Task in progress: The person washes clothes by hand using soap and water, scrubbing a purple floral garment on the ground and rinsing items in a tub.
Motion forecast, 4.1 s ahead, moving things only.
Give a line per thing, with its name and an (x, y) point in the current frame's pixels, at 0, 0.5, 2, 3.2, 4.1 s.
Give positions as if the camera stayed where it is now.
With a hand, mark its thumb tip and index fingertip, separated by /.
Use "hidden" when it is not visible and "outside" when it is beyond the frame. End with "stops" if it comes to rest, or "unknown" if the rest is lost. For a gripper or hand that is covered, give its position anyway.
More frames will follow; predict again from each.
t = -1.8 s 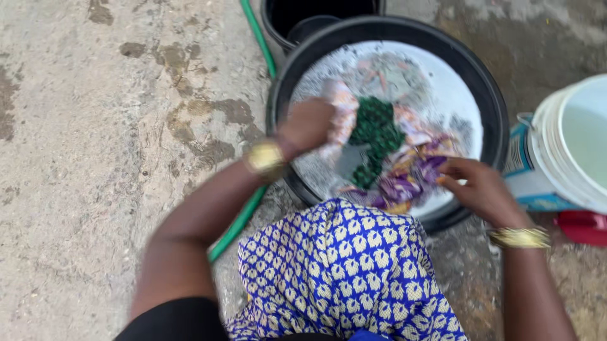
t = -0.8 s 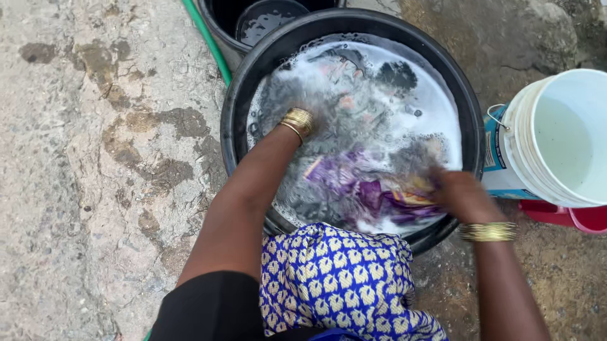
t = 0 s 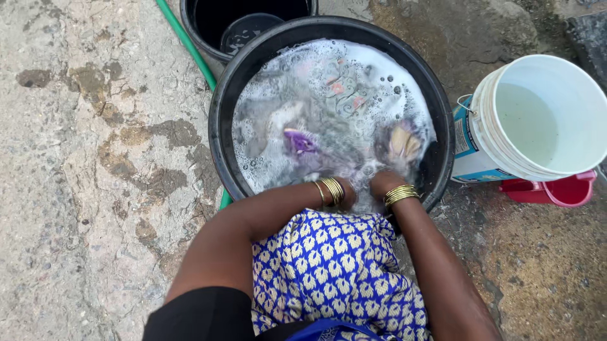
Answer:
purple floral garment: (346, 156) (415, 126) (431, 117) (410, 162) (445, 81)
left hand: (347, 206)/(345, 202) (467, 35)/(430, 40) (360, 60)/(364, 50) (402, 145)/(411, 138) (377, 118)/(382, 85)
right hand: (379, 189)/(378, 185) (478, 111)/(481, 104) (540, 86)/(562, 79) (418, 172)/(420, 158) (540, 43)/(537, 43)

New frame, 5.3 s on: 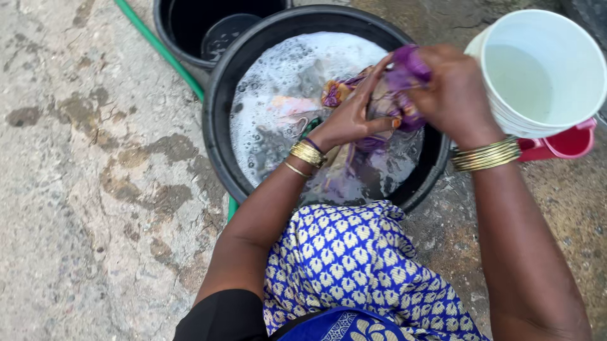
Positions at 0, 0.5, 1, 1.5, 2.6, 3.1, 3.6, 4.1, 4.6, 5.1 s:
purple floral garment: (379, 109) (393, 128) (440, 45) (440, 57) (473, 40) (561, 94) outside outside (544, 273) (544, 269)
left hand: (398, 126)/(388, 55) (390, 126)/(391, 84) outside outside outside (505, 39)/(523, 30) (558, 151)/(541, 153) outside/(592, 222) (449, 261)/(445, 252) (482, 217)/(485, 216)
right hand: (405, 83)/(409, 65) (404, 161)/(419, 127) (374, 144)/(418, 83) (451, 97)/(414, 87) outside outside unknown

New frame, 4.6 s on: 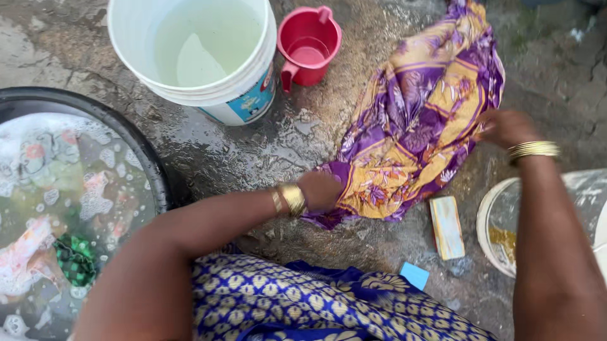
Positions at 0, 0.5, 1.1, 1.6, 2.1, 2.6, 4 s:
purple floral garment: (422, 128) (424, 120) (422, 111) (385, 96) (416, 130) (397, 131) hidden
left hand: (332, 205)/(327, 197) (346, 123)/(348, 119) (389, 150)/(387, 137) (267, 29)/(278, 21) (375, 239)/(364, 222) (313, 159)/(309, 159) (339, 67)/(341, 42)
right hand: (477, 139)/(481, 119) (412, 190)/(404, 172) (440, 225)/(440, 204) (443, 183)/(445, 180) (505, 126)/(510, 109) (406, 159)/(404, 135) unknown

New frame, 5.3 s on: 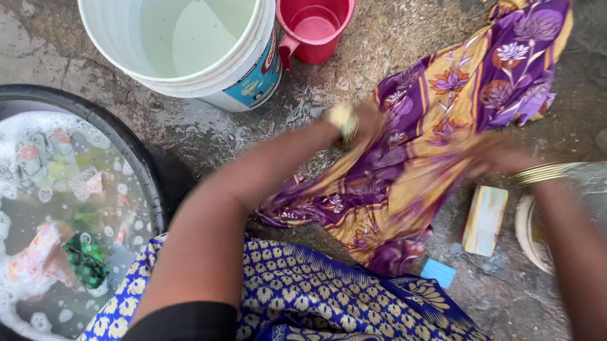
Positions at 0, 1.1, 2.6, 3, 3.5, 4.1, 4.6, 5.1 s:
purple floral garment: (427, 142) (483, 41) outside outside (491, 44) (439, 116) (430, 91) (426, 114)
left hand: (358, 120)/(353, 102) (352, 57)/(356, 46) (350, 131)/(362, 74) (358, 104)/(368, 68) (376, 92)/(372, 84) (373, 159)/(378, 143) (325, 113)/(327, 93) (332, 179)/(335, 175)
right hand: (453, 172)/(454, 163) (545, 107)/(537, 108) (443, 15)/(471, 4) outside outside (454, 189)/(454, 179) (437, 177)/(441, 158) (453, 167)/(452, 164)

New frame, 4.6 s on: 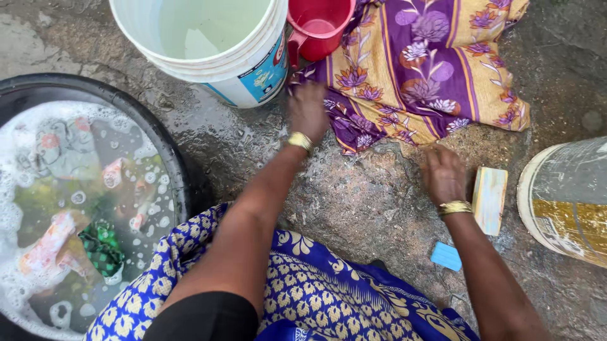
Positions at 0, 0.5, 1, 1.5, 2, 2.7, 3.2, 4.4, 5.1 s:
purple floral garment: (417, 71) (415, 94) (417, 120) (349, 114) stops
grey patterned cloth: (64, 150) (64, 150) (64, 150) (64, 150) (64, 150) (145, 146) (141, 129) outside outside
left hand: (321, 112)/(322, 94) (327, 175)/(329, 172) (352, 193)/(358, 187) (328, 192)/(328, 186) (94, 182)/(91, 174) (160, 199)/(163, 192) (138, 172)/(107, 148) (71, 160)/(53, 143) outside
right hand: (424, 167)/(426, 149) (436, 162)/(435, 160) (426, 183)/(423, 177) (373, 177)/(373, 173) (138, 158)/(140, 144) (185, 142)/(174, 135) (141, 108)/(140, 79) outside outside

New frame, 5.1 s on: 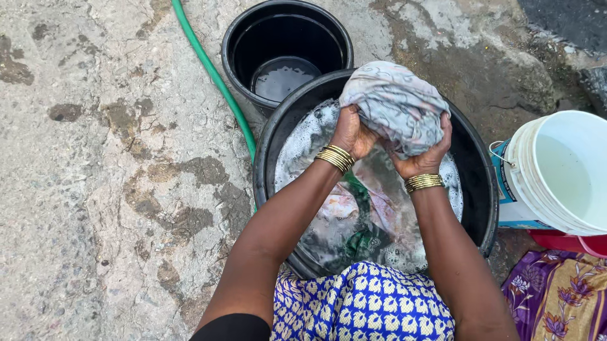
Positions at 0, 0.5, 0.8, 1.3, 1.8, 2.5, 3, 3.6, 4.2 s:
grey patterned cloth: (394, 106) (385, 101) (375, 99) (376, 65) (293, 66) stops
pale pink cloth: (360, 204) (360, 204) (360, 204) (360, 204) (360, 204) (358, 168) (372, 126) (373, 142) (404, 132)
left hand: (360, 90)/(389, 89) (349, 93)/(379, 87) (344, 97)/(372, 89) (342, 62)/(359, 55) (327, 50)/(340, 34) (342, 141)/(339, 141) (370, 65)/(371, 57) (379, 121)/(389, 112) (356, 133)/(351, 111)
right hand: (449, 114)/(412, 96) (431, 90)/(406, 81) (419, 87)/(396, 83) (443, 53)/(401, 53) (377, 69)/(376, 69) (369, 162)/(369, 151) (418, 115)/(430, 95) (358, 171)/(367, 147) (424, 138)/(432, 128)

